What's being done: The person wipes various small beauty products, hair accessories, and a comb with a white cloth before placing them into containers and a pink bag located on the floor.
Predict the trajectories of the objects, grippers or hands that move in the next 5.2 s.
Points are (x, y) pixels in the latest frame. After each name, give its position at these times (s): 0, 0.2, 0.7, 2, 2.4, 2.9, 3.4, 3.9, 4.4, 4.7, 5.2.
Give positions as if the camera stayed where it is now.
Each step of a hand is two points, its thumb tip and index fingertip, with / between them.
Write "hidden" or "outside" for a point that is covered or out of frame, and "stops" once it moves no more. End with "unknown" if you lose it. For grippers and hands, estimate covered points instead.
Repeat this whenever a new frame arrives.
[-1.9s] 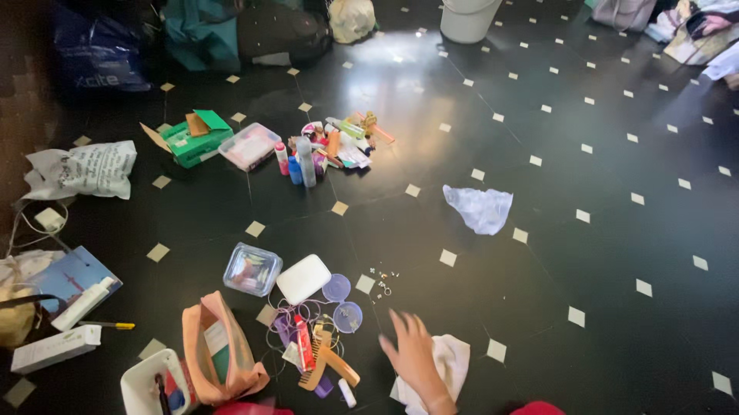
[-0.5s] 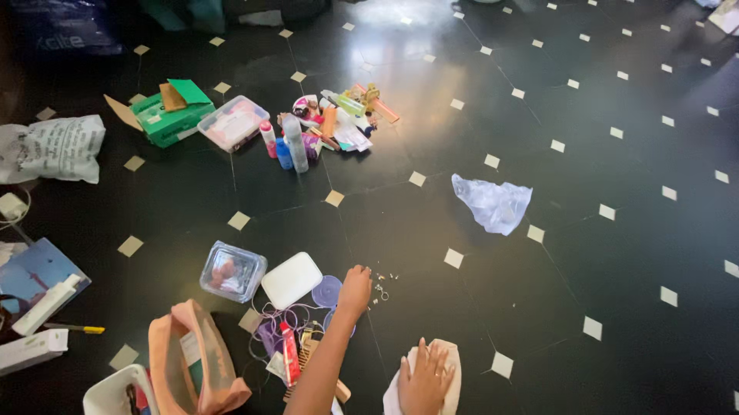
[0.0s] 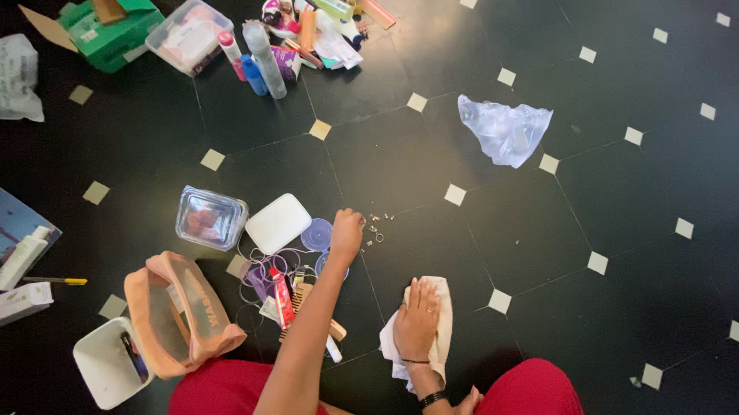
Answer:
white cloth: (423, 330) (419, 356) (377, 404) outside outside outside (413, 400) (410, 351) (407, 335) (414, 344) outside
small earring: hidden (365, 248) (370, 256) hidden (390, 309) (376, 297) (340, 273) hidden hidden hidden hidden
small silver earring: hidden hidden hidden hidden hidden hidden hidden hidden hidden (373, 233) (371, 299)
left hand: (360, 223)/(360, 220) (360, 246)/(361, 245) (372, 264)/(376, 257) (375, 294)/(380, 289) (381, 312)/(386, 308) (373, 302)/(378, 297) (339, 278)/(341, 274) (351, 267)/(336, 257) (370, 244)/(373, 239) (371, 237)/(373, 236) (372, 300)/(370, 296)
right hand: (405, 304)/(417, 282) (422, 309)/(424, 289) (398, 311)/(391, 289) (403, 342)/(390, 316) (404, 307)/(401, 294) (408, 339)/(399, 323) (408, 337)/(399, 321) (401, 325)/(398, 317) (399, 326)/(399, 320) (402, 324)/(400, 319) (439, 335)/(436, 322)

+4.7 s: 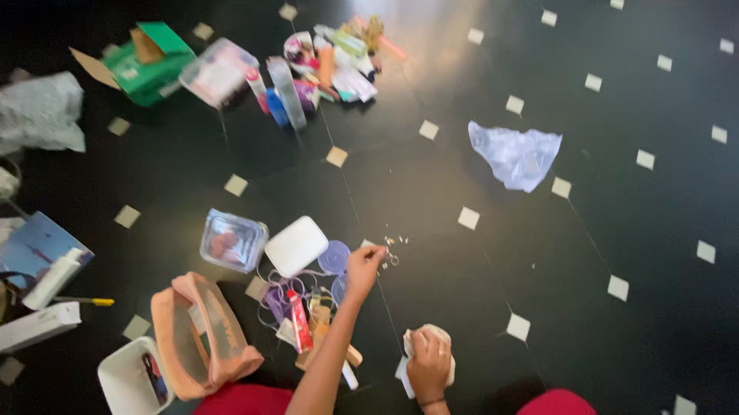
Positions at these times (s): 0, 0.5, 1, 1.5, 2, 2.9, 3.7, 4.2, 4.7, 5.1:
white cloth: (425, 355) (419, 358) (419, 357) (437, 400) (440, 376) (435, 379) (426, 377) (427, 379) (432, 390) (445, 349)
small silver earring: (385, 249) (384, 312) (398, 327) (413, 342) (406, 348) (346, 278) hidden hidden hidden hidden
small earring: hidden hidden hidden hidden hidden hidden hidden hidden (398, 294) (406, 309)
left hand: (383, 253)/(385, 251) (385, 313)/(383, 309) (412, 337)/(409, 326) (420, 343)/(418, 341) (411, 348)/(411, 343) (343, 285)/(341, 281) (379, 265)/(375, 260) (388, 262)/(383, 261) (395, 292)/(393, 292) (421, 325)/(423, 325)
right hand: (415, 338)/(413, 333) (451, 348)/(448, 335) (425, 386)/(415, 367) (482, 396)/(480, 403) (444, 379)/(450, 366) (417, 348)/(415, 341) (412, 342)/(410, 338) (412, 344)/(411, 340) (418, 347)/(420, 337) (436, 368)/(445, 361)

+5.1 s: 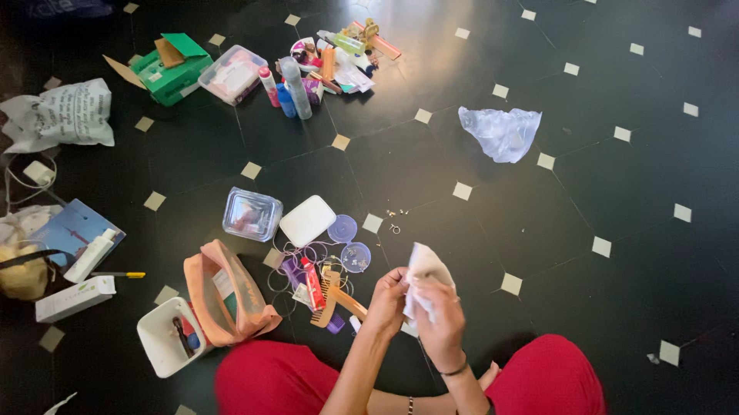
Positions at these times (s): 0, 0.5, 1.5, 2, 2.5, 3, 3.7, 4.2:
white cloth: (425, 279) (422, 296) (413, 317) (404, 303) (409, 305) (404, 308) (407, 289) (388, 298)
small earring: (398, 269) (408, 283) (351, 253) hidden hidden hidden hidden hidden
small earring: hidden hidden hidden hidden hidden (395, 270) (391, 277) (375, 280)
left hand: (409, 276)/(411, 276) (409, 279)/(410, 282) (356, 254)/(351, 250) (379, 226)/(378, 223) (384, 235)/(382, 235) (391, 271)/(383, 266) (387, 284)/(382, 283) (372, 285)/(370, 281)
right hand: (419, 296)/(424, 287) (424, 293)/(433, 285) (407, 311)/(406, 303) (397, 303)/(396, 296) (401, 305)/(401, 300) (409, 297)/(411, 291) (410, 279)/(423, 273) (398, 281)/(407, 273)

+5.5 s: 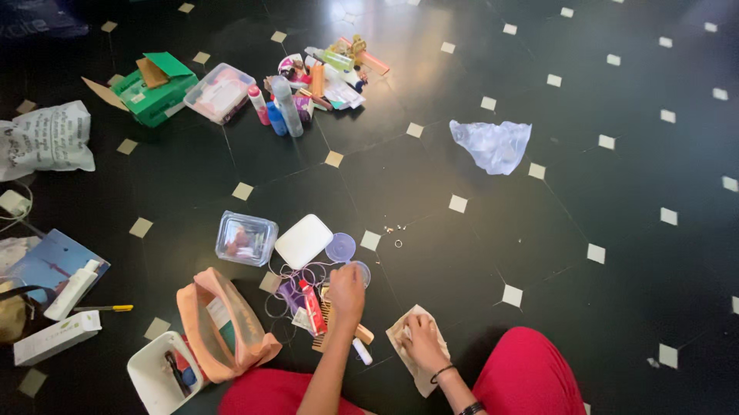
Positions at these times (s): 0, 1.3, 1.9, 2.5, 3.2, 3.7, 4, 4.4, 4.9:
white cloth: (416, 347) (435, 313) (444, 315) (446, 323) (435, 332) (435, 322) (412, 341) (405, 370) (404, 370)
small metal ring: (398, 243) (414, 276) (423, 303) (418, 293) (427, 305) (414, 298) (393, 294) hidden hidden
left hand: (359, 267)/(357, 263) (411, 279)/(411, 275) (415, 308)/(417, 303) (416, 302)/(419, 289) (422, 312)/(426, 304) (411, 301)/(414, 300) (388, 296)/(390, 292) (354, 272)/(344, 270) (372, 266)/(369, 260)
right hand: (401, 338)/(404, 322) (443, 310)/(448, 298) (443, 320)/(450, 305) (451, 320)/(459, 306) (433, 313)/(438, 305) (426, 319)/(439, 309) (416, 324)/(420, 315) (403, 343)/(396, 335) (403, 343)/(397, 333)

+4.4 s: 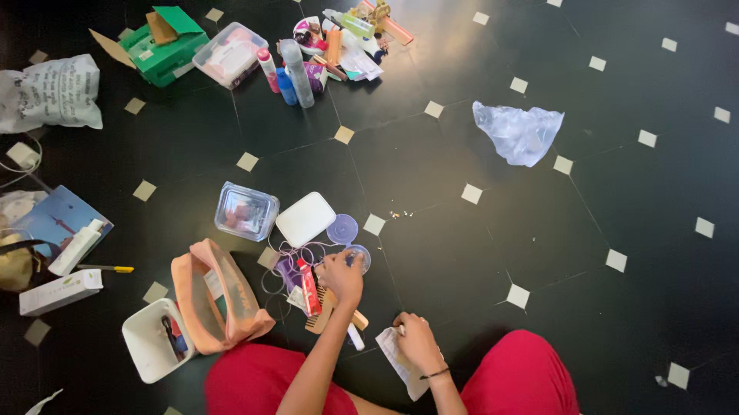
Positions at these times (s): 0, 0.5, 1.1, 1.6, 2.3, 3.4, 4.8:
white cloth: (402, 359) (401, 359) (397, 351) (436, 319) (420, 333) (413, 323) (401, 367)
tiny stud earring: hidden hidden (394, 262) (418, 301) (408, 300) hidden (388, 323)
left hand: (360, 258)/(350, 255) (379, 253)/(376, 247) (395, 263)/(396, 260) (415, 307)/(418, 305) (401, 295)/(405, 297) (394, 311)/(394, 301) (393, 318)/(370, 298)
right hand: (402, 332)/(397, 324) (402, 332)/(397, 322) (406, 323)/(406, 315) (434, 326)/(440, 318) (423, 320)/(431, 312) (426, 312)/(435, 314) (400, 349)/(402, 331)

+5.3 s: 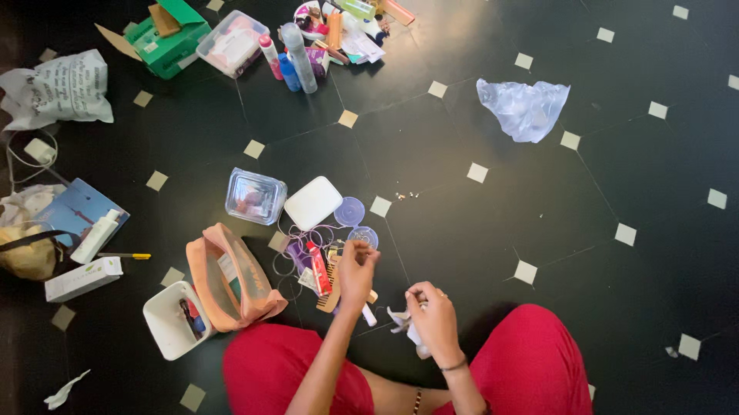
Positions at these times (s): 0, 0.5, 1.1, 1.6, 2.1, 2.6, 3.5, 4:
white cloth: (411, 329) (400, 330) (400, 326) (396, 317) (435, 291) (420, 310) (414, 314) (399, 308)
tiny stud earring: hidden hidden hidden (395, 240) (422, 270) (418, 290) (416, 290) hidden
left hand: (376, 255)/(367, 247) (372, 228)/(366, 220) (389, 201)/(388, 198) (392, 242)/(394, 237) (416, 275)/(419, 274) (416, 292)/(421, 290) (406, 293)/(407, 291) (383, 270)/(382, 271)
right hand: (408, 296)/(411, 294) (397, 291)/(399, 292) (396, 289)/(398, 291) (416, 288)/(415, 291) (429, 294)/(443, 286) (430, 299)/(427, 291) (424, 291)/(422, 286) (412, 294)/(413, 289)

